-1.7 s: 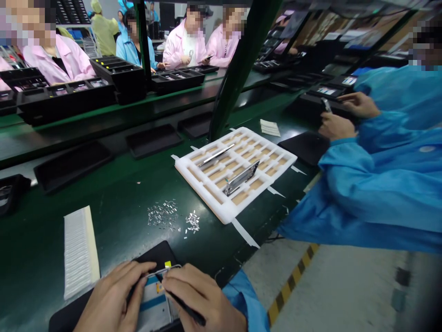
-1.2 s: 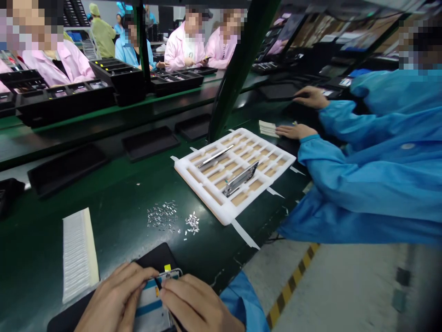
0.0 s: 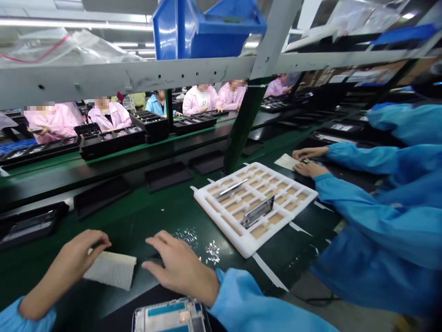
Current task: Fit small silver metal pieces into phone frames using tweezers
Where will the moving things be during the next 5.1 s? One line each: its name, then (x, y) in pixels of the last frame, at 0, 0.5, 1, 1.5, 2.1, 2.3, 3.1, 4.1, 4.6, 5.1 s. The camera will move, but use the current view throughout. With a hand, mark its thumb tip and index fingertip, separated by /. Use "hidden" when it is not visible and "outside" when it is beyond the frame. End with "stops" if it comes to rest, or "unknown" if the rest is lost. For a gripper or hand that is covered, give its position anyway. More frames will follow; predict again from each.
black tweezers: (171, 265) (140, 249) (148, 254) (149, 259) (146, 245) (145, 245) (147, 247) (144, 260) (144, 264) (146, 259)
cream sheet of thin adhesive strips: (110, 269) (109, 258) (120, 263) (123, 264) (119, 271) (113, 273) (116, 270) (115, 274) (116, 273) (121, 273)
shallow black tray: (102, 196) (102, 196) (102, 196) (102, 196) (102, 196) (89, 199) outside stops
left hand: (111, 245)/(109, 243) (110, 255)/(110, 255) (120, 267)/(121, 274) (135, 272)/(142, 267) (122, 246)/(126, 245) (89, 216)/(85, 207) (83, 318)/(84, 287) (103, 287)/(106, 280) (102, 278)/(108, 271) (119, 274)/(122, 279)
right hand: (144, 268)/(144, 247) (133, 257)/(134, 252) (140, 263)/(143, 257) (146, 260)/(141, 262) (139, 245)/(139, 246) (139, 249)/(139, 250) (141, 250)/(142, 252) (135, 264)/(136, 263) (141, 266)/(138, 264) (147, 265)/(142, 268)

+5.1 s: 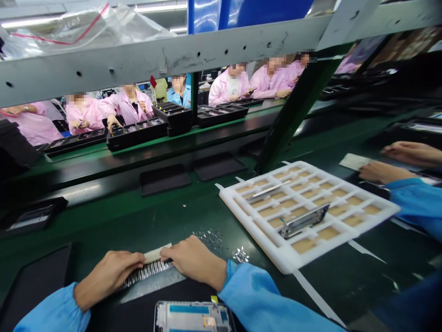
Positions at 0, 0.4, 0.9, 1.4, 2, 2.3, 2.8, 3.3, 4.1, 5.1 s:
black tweezers: (166, 253) (168, 250) (176, 246) (173, 244) (174, 244) (173, 244) (170, 246) (166, 248) (170, 244) (183, 243)
cream sheet of thin adhesive strips: (144, 265) (141, 267) (152, 260) (142, 262) (139, 265) (140, 265) (141, 261) (143, 258) (147, 248) (156, 234)
left hand: (140, 263)/(143, 268) (143, 265)/(147, 256) (156, 256)/(154, 260) (136, 270)/(138, 264) (120, 268)/(123, 264) (120, 262)/(123, 261) (114, 259)/(126, 256) (128, 257)/(130, 256) (136, 242)/(135, 244) (169, 254)/(167, 254)
right hand: (167, 259)/(162, 261) (159, 252)/(159, 250) (168, 249)/(164, 249) (167, 247)/(164, 250) (167, 247)/(165, 249) (170, 247)/(162, 247) (171, 246)/(160, 244) (162, 252)/(165, 247) (171, 244)/(168, 241) (182, 247)/(184, 245)

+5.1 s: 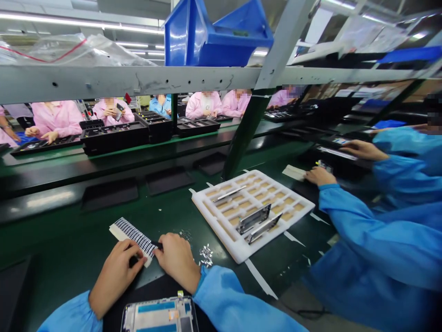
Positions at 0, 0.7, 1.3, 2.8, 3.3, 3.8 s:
black tweezers: (157, 245) (177, 275) (195, 319) (222, 295) (223, 281) (225, 269)
phone frame with blue strips: (159, 317) (162, 324) (166, 327) (166, 324) (101, 193) hidden
left hand: (144, 258)/(141, 258) (154, 290)/(160, 284) (161, 306)/(161, 296) outside/(166, 319) (104, 193)/(95, 192) (210, 208)/(205, 200)
right hand: (156, 250)/(158, 248) (158, 282)/(153, 265) (191, 296)/(180, 300) (205, 287)/(199, 283) unknown

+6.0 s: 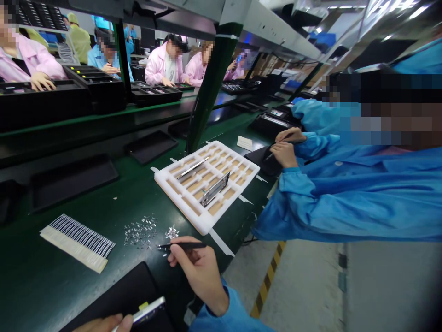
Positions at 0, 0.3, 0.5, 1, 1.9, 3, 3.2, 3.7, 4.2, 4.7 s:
black tweezers: (183, 246) (176, 288) (159, 299) (153, 300) (160, 313) (152, 324) (155, 312) (113, 252) (130, 272) (111, 254)
right hand: (171, 244)/(169, 243) (161, 293)/(156, 294) (142, 309)/(137, 310) (140, 305)/(134, 309) (145, 316)/(135, 313) (141, 319)/(127, 321) (142, 315)/(131, 315) (118, 256)/(118, 257) (130, 267)/(119, 271) (118, 253)/(110, 250)

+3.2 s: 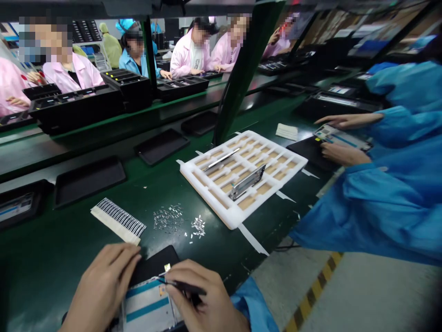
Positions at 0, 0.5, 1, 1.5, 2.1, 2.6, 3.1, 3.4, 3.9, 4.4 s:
black tweezers: (184, 286) (145, 232) (160, 250) (143, 233) (158, 263) (175, 295) (189, 287) (197, 283) (228, 265) (213, 258)
phone frame with blue strips: (148, 304) (148, 304) (148, 304) (148, 304) (148, 304) (155, 307) (160, 305) (159, 303) (64, 188) hidden
left hand: (140, 262)/(142, 251) (134, 239)/(134, 237) (132, 239)/(136, 236) (138, 239)/(135, 241) (130, 251)/(137, 236) (138, 315)/(148, 294) (153, 329)/(156, 284) outside/(155, 286) (73, 191)/(63, 188) unknown
right hand: (171, 285)/(163, 283) (149, 235)/(149, 237) (160, 245)/(151, 248) (149, 233)/(142, 230) (165, 247)/(162, 251) (174, 277)/(168, 278) (177, 292)/(167, 272) (187, 278)/(177, 265) (234, 254)/(216, 264) (220, 254)/(201, 255)

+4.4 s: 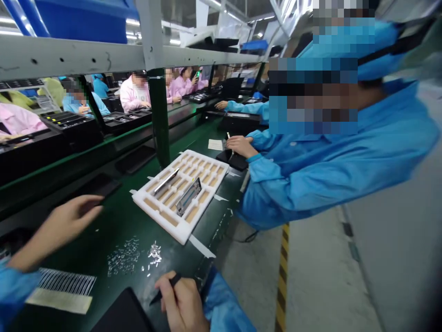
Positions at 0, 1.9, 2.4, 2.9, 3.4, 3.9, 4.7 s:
black tweezers: (164, 289) (152, 275) (153, 272) (149, 296) (133, 324) (135, 323) outside
phone frame with blue strips: (189, 196) hidden hidden outside outside outside outside
right hand: (167, 282)/(156, 290) (142, 280)/(139, 278) (140, 277)/(141, 275) (133, 310)/(132, 309) outside outside outside

